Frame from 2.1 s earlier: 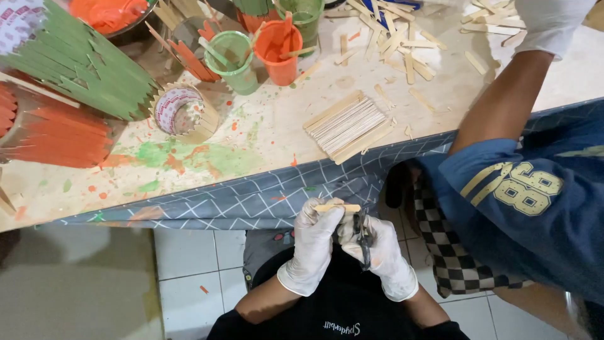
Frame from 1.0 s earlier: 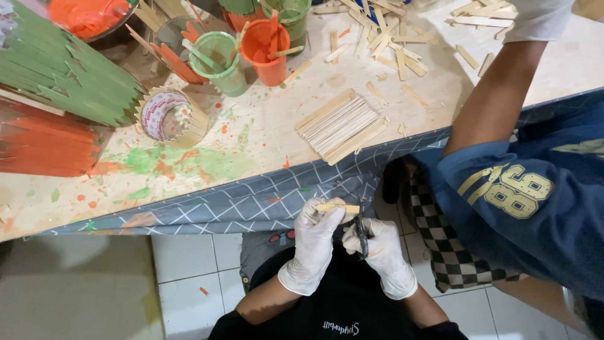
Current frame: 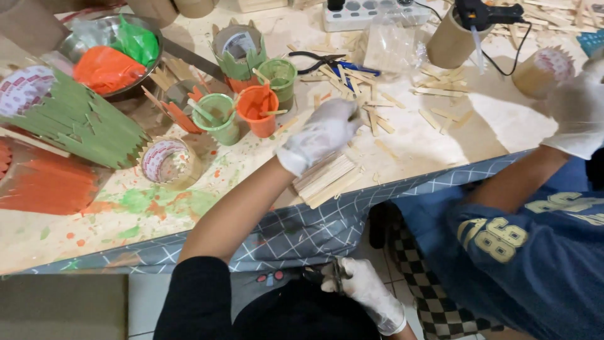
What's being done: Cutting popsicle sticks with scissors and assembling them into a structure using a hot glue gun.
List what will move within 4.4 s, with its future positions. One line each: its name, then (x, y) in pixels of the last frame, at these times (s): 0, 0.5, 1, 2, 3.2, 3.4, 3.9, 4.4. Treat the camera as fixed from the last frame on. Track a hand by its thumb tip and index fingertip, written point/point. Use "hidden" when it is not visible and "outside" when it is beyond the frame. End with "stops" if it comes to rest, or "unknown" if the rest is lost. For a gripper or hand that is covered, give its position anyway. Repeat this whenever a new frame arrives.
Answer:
black scissors: (337, 276) (311, 277) (340, 258) (331, 262) (337, 262) (336, 261) (336, 261) (339, 269)
wooden popsicle stick: hidden hidden (311, 161) (318, 209) (327, 222) (330, 222) (328, 226) (333, 229)
left hand: (363, 120)/(356, 128) (312, 159)/(303, 153) (309, 162)/(305, 164) (314, 241)/(318, 245) (319, 254)/(314, 267) (317, 256)/(313, 267) (317, 257)/(311, 268) (321, 258)/(321, 261)
right hand: (320, 288)/(325, 275) (314, 297)/(319, 289) (329, 269)/(335, 263) (311, 269)/(325, 264) (319, 272)/(330, 269) (321, 272)/(328, 270) (316, 268)/(334, 266) (327, 294)/(320, 262)

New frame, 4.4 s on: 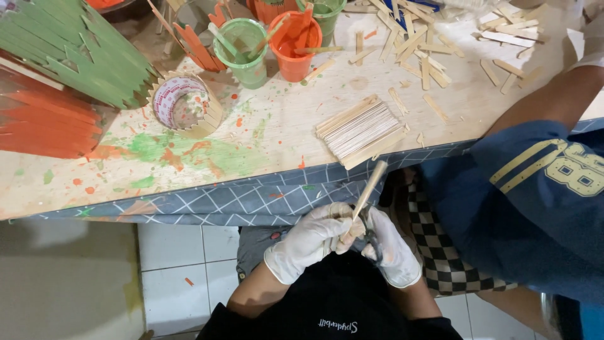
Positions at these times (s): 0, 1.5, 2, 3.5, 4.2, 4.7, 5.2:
black scissors: (372, 234) (368, 233) (372, 234) (366, 235) (366, 231) (386, 225) (396, 229)
wooden popsicle stick: (367, 192) (363, 189) (364, 191) (365, 193) (362, 198) (340, 205) (343, 206)
left hand: (352, 221)/(352, 224) (359, 217)/(355, 227) (358, 218)/(357, 228) (343, 215)/(347, 229) (347, 218)/(350, 234) (339, 211)/(343, 215) (350, 208)/(346, 203)
right hand: (361, 260)/(348, 224) (346, 248)/(357, 236) (355, 256)/(343, 230) (336, 246)/(352, 231) (339, 238)/(357, 239) (369, 247)/(368, 249) (374, 248)/(391, 216)

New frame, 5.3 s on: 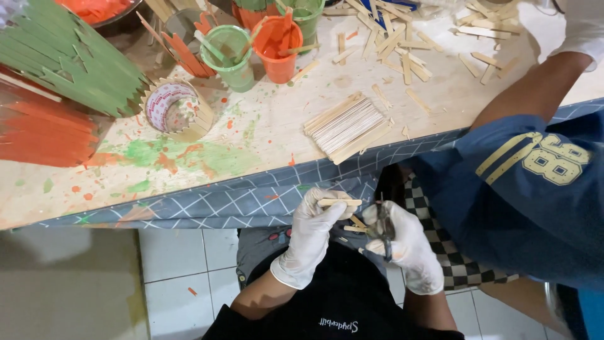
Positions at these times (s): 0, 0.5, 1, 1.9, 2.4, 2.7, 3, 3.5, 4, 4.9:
black scissors: (385, 225) (367, 233) (365, 231) (362, 231) (362, 229) (369, 219) (370, 219) (356, 223) (360, 220) (360, 209)
wooden popsicle stick: (340, 202) (342, 205) (341, 205) (339, 207) (340, 207) (337, 204) (332, 194) (423, 48) (451, 32) hidden
left hand: (347, 203)/(342, 200) (347, 200)/(343, 197) (346, 205)/(338, 205) (346, 206)/(333, 209) (348, 205)/(335, 210) (345, 203)/(336, 203) (345, 192)/(338, 190) (433, 59)/(430, 58) (447, 48)/(454, 48) (339, 120)/(336, 109)
right hand: (357, 246)/(368, 216) (340, 246)/(348, 228) (339, 237)/(349, 232) (339, 245)/(353, 237) (338, 240)/(352, 235) (367, 242)/(342, 224) (351, 231)/(352, 227) (338, 231)/(338, 220) (351, 230)/(348, 219) (356, 217)/(351, 208)

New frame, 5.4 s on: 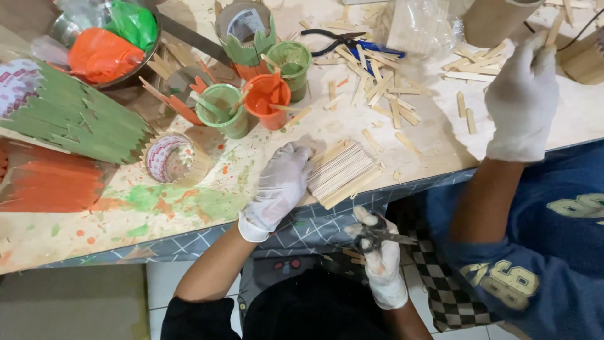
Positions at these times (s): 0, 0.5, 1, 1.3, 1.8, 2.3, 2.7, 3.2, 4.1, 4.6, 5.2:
black scissors: (379, 235) (352, 207) (372, 213) (362, 246) (357, 251) (360, 247) (363, 247) (367, 248) (359, 255) (360, 250) (372, 242)
wooden popsicle stick: hidden hidden (335, 171) (341, 207) (352, 212) (358, 212) (352, 220) (342, 229) stops
left hand: (312, 165)/(310, 158) (314, 163)/(309, 160) (326, 191)/(329, 188) (340, 222)/(340, 216) (338, 235)/(336, 227) (343, 240)/(340, 229) (342, 243)/(344, 237) (339, 235)/(337, 231) (345, 243)/(331, 247) (346, 242)/(334, 245) (345, 231)/(347, 221)
right hand: (362, 239)/(364, 218) (343, 210)/(351, 190) (354, 225)/(356, 212) (348, 261)/(347, 240) (347, 276)/(350, 260) (349, 272)/(354, 258) (348, 261)/(355, 252) (351, 259)/(346, 241) (346, 269)/(349, 250) (347, 259)/(352, 260) (358, 262)/(352, 227)

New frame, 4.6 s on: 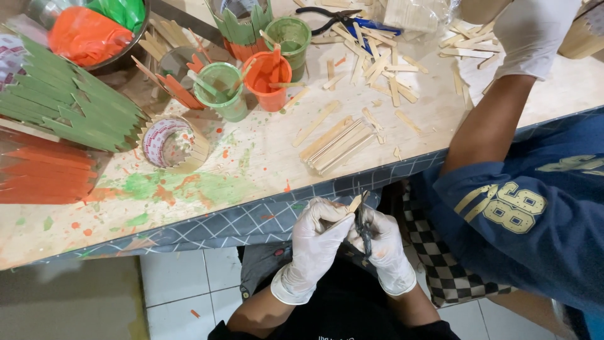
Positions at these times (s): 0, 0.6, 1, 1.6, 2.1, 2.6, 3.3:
black scissors: (364, 227) (378, 216) (372, 224) (366, 226) (363, 220) (380, 211) (401, 188)
wooden popsicle stick: (352, 206) (348, 205) (351, 200) (355, 203) (357, 201) (355, 198) (348, 194)
left hand: (352, 218)/(340, 221) (350, 207)/(351, 198) (353, 209)/(346, 205) (356, 209)/(349, 212) (356, 213)/(350, 217) (355, 205)/(355, 191) (354, 198)/(349, 192)
right hand: (351, 236)/(357, 236) (366, 236)/(356, 203) (358, 241)/(355, 221) (345, 235)/(354, 222) (358, 236)/(359, 230) (368, 220)/(357, 212) (378, 198)/(395, 163)

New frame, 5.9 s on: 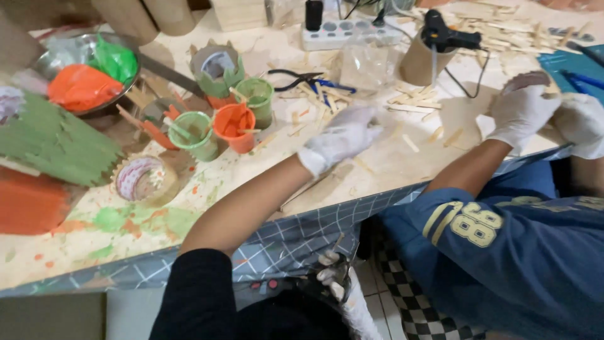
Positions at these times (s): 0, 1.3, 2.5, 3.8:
black scissors: (343, 269) (327, 264) stops
left hand: (385, 128)/(378, 124) (311, 248)/(310, 247) (307, 261)/(307, 255) (309, 252)/(310, 256)
right hand: outside/(332, 317) (305, 273)/(309, 256) (303, 270)/(321, 271) (301, 279)/(311, 265)

